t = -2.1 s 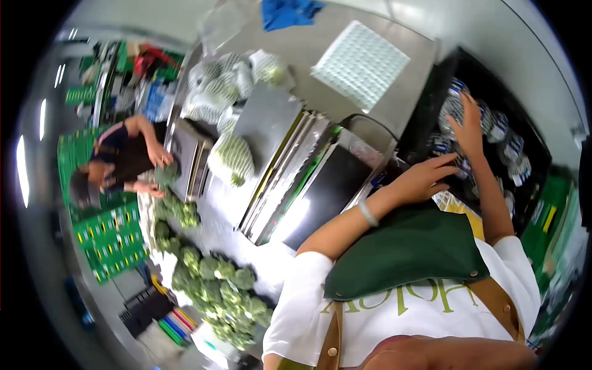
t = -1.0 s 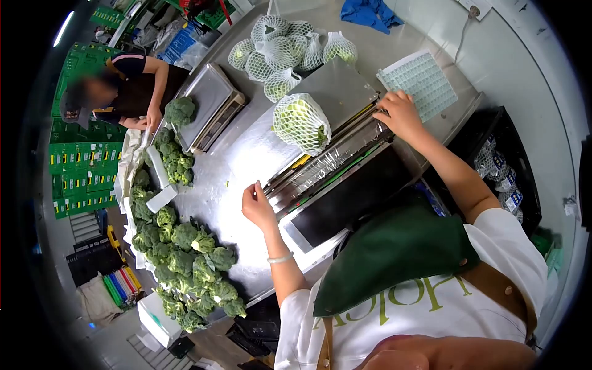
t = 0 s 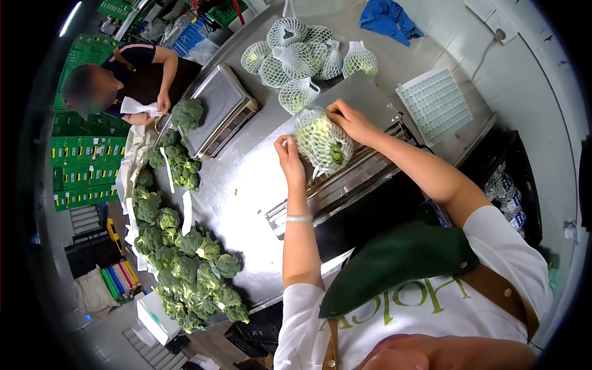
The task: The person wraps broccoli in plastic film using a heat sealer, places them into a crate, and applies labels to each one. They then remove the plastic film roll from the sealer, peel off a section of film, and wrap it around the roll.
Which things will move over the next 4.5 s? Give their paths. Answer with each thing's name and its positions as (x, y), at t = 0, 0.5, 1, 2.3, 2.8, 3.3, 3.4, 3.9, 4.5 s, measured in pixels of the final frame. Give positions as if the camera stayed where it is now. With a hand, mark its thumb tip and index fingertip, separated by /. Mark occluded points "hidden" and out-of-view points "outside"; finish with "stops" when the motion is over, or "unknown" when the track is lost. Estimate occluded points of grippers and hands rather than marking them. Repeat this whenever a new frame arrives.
broccoli in white foam net: (323, 141) (327, 151) (369, 227) (394, 281) (424, 285) (491, 227) (510, 230) (507, 204) (507, 199)
left hand: (292, 140)/(288, 133) (326, 172)/(305, 144) (341, 234)/(362, 232) (383, 233)/(394, 229) (430, 226)/(447, 227) (491, 214)/(488, 211) (511, 208)/(510, 210) (496, 203)/(505, 186) (496, 199)/(506, 183)
right hand: (330, 117)/(330, 111) (345, 171)/(341, 135) (395, 231)/(408, 227) (410, 243)/(408, 249) (461, 264)/(459, 255) (500, 258)/(516, 232) (511, 253)/(527, 233) (506, 218)/(517, 200) (504, 210)/(516, 193)

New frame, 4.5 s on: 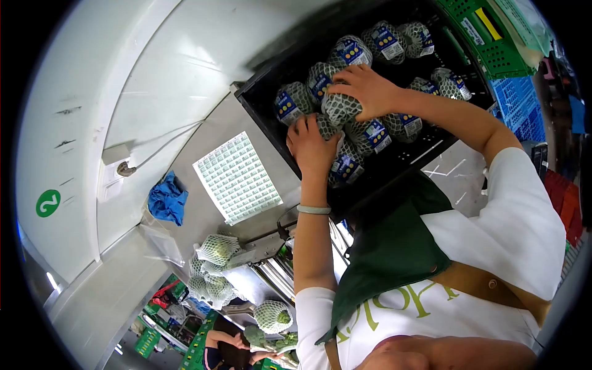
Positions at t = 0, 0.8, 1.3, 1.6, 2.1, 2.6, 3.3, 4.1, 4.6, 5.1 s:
broccoli in white foam net: (341, 106) (355, 104) stops
broccoli in white foam net: (273, 316) (273, 316) (273, 316) (273, 316) (279, 312) (308, 340) (335, 289) (369, 302) (371, 307) (359, 213)
left hand: (339, 136)/(315, 115) (296, 302)/(292, 302) (314, 316)/(319, 315) outside (287, 323)/(271, 325) (309, 359)/(302, 337) (333, 317)/(341, 314) (327, 307)/(329, 306) (327, 300)/(336, 284) (331, 231)/(346, 202)
right hand: (358, 115)/(330, 91) (289, 256)/(273, 251) (278, 283)/(279, 276) (240, 347)/(245, 345) (281, 313)/(259, 307) (301, 355)/(299, 333) (311, 288)/(324, 279) (331, 312)/(338, 305) (340, 320)/(347, 307) (396, 256)/(391, 188)

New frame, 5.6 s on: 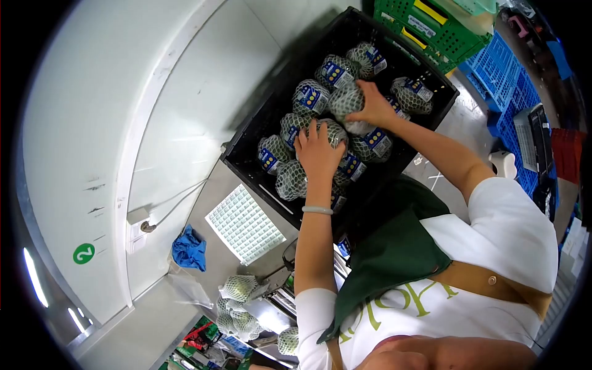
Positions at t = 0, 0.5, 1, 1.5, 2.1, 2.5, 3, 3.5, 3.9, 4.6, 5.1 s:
broccoli in white foam net: (347, 101) (342, 105) (348, 108) (355, 98) (276, 128) (273, 150) (274, 137) stops
broccoli in white foam net: (289, 341) (289, 341) (289, 341) (289, 341) (289, 341) (289, 341) (289, 341) (289, 341) (289, 341) (310, 368) (369, 340)
left hand: (341, 141)/(323, 123) (332, 143)/(308, 127) (303, 260)/(295, 255) (322, 322)/(317, 320) (325, 291)/(322, 289) (334, 322)/(332, 320) (333, 334)/(337, 335) outside (330, 368)/(335, 365) (321, 369)/(314, 364) (374, 348)/(378, 349)
right hand: (347, 121)/(357, 82) (341, 120)/(347, 87) (339, 116)/(350, 86) (340, 112)/(341, 85) (283, 149)/(267, 120) (260, 191)/(245, 177) (290, 307)/(287, 300) (263, 351)/(267, 350) (278, 336)/(279, 334) (310, 319)/(310, 318) (257, 296)/(262, 288)

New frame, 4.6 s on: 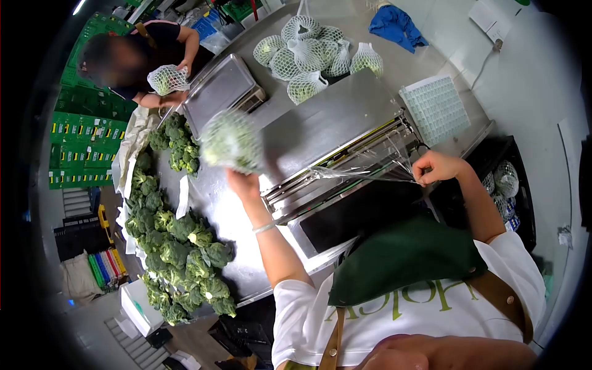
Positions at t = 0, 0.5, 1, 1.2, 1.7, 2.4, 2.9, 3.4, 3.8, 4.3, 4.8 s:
broccoli in white foam net: (232, 142) (254, 226) (256, 232) (256, 232) (256, 232) (256, 232) (256, 232) (256, 232) (256, 232) hidden hidden
steel lid of the heat sealer: (319, 129) (319, 129) (319, 133) (318, 123) (279, 78) (279, 78) (279, 78) (279, 78) (279, 78) hidden hidden
yellow roll of plastic film: hidden hidden hidden (342, 148) (336, 150) (329, 123) (521, 129) (526, 212) (492, 227) (404, 297) (334, 281)
small clear plastic tube: hidden hidden hidden hidden hidden hidden (434, 153) (485, 124) (498, 135) hidden hidden
left hand: (227, 160)/(235, 148) (240, 234)/(231, 237) (258, 199)/(256, 189) (245, 196)/(237, 183) (290, 163)/(287, 162) (252, 148)/(255, 140) (421, 137)/(425, 131) (470, 125)/(469, 124) (472, 151)/(472, 147) (391, 296)/(392, 293) (377, 282)/(378, 282)
right hand: (423, 183)/(423, 183) (401, 103)/(400, 109) (407, 115)/(400, 109) (409, 100)/(403, 90) (384, 133)/(361, 119) (381, 112)/(354, 91) (506, 214)/(498, 136) (554, 256)/(549, 230) (514, 274)/(501, 251) (434, 308)/(429, 294) (352, 281)/(351, 277)

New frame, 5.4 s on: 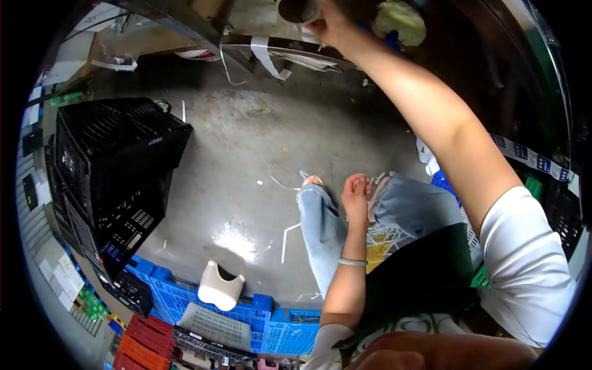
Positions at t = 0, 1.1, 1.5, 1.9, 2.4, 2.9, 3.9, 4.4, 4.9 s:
yellow roll of plastic film: hidden hidden hidden hidden hidden hidden (448, 197) (429, 191) (440, 196)
left hand: (361, 177)/(363, 175) outside (413, 63)/(410, 50) (444, 108)/(440, 88) (440, 104)/(438, 83) (441, 105)/(440, 84) (431, 204)/(448, 182) (419, 198)/(430, 180) (435, 196)/(437, 191)
right hand: outside/(306, 5) (445, 159)/(447, 153) (446, 136)/(445, 134) (480, 135)/(486, 136) (475, 123)/(481, 124) (453, 133)/(451, 133) (450, 207)/(452, 207) (436, 215)/(439, 216) (457, 207)/(459, 208)

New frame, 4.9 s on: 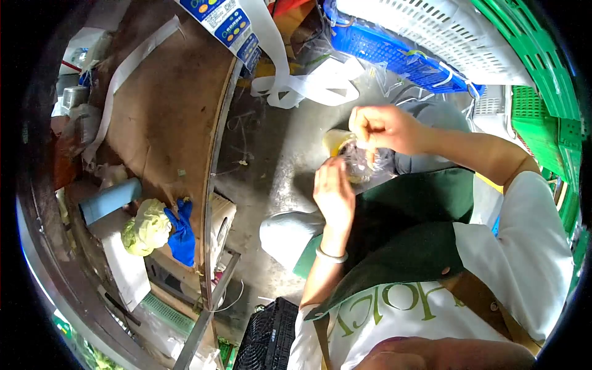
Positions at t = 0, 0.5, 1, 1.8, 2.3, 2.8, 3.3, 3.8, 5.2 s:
yellow roll of plastic film: (347, 154) (348, 152) (353, 155) (353, 153) (352, 205) (372, 174) (371, 190) (368, 177) (359, 163)
loose piece of clear plastic film: (357, 155) (360, 167) (322, 159) (349, 150) (318, 169) (279, 276) (219, 292) (184, 272) hidden
left hand: (345, 165)/(337, 157) (374, 177)/(346, 164) (298, 154)/(298, 150) (340, 155)/(332, 131) (292, 171)/(293, 166) (246, 303)/(236, 300) (226, 315)/(226, 318) (178, 272)/(172, 272) (304, 232)/(302, 217)
right hand: (361, 142)/(365, 136) (373, 175)/(363, 146) (397, 134)/(394, 130) (359, 171)/(360, 167) (410, 227)/(401, 216) (470, 124)/(455, 95) (436, 157)/(425, 144) (443, 132)/(428, 121) (418, 71)/(416, 75)

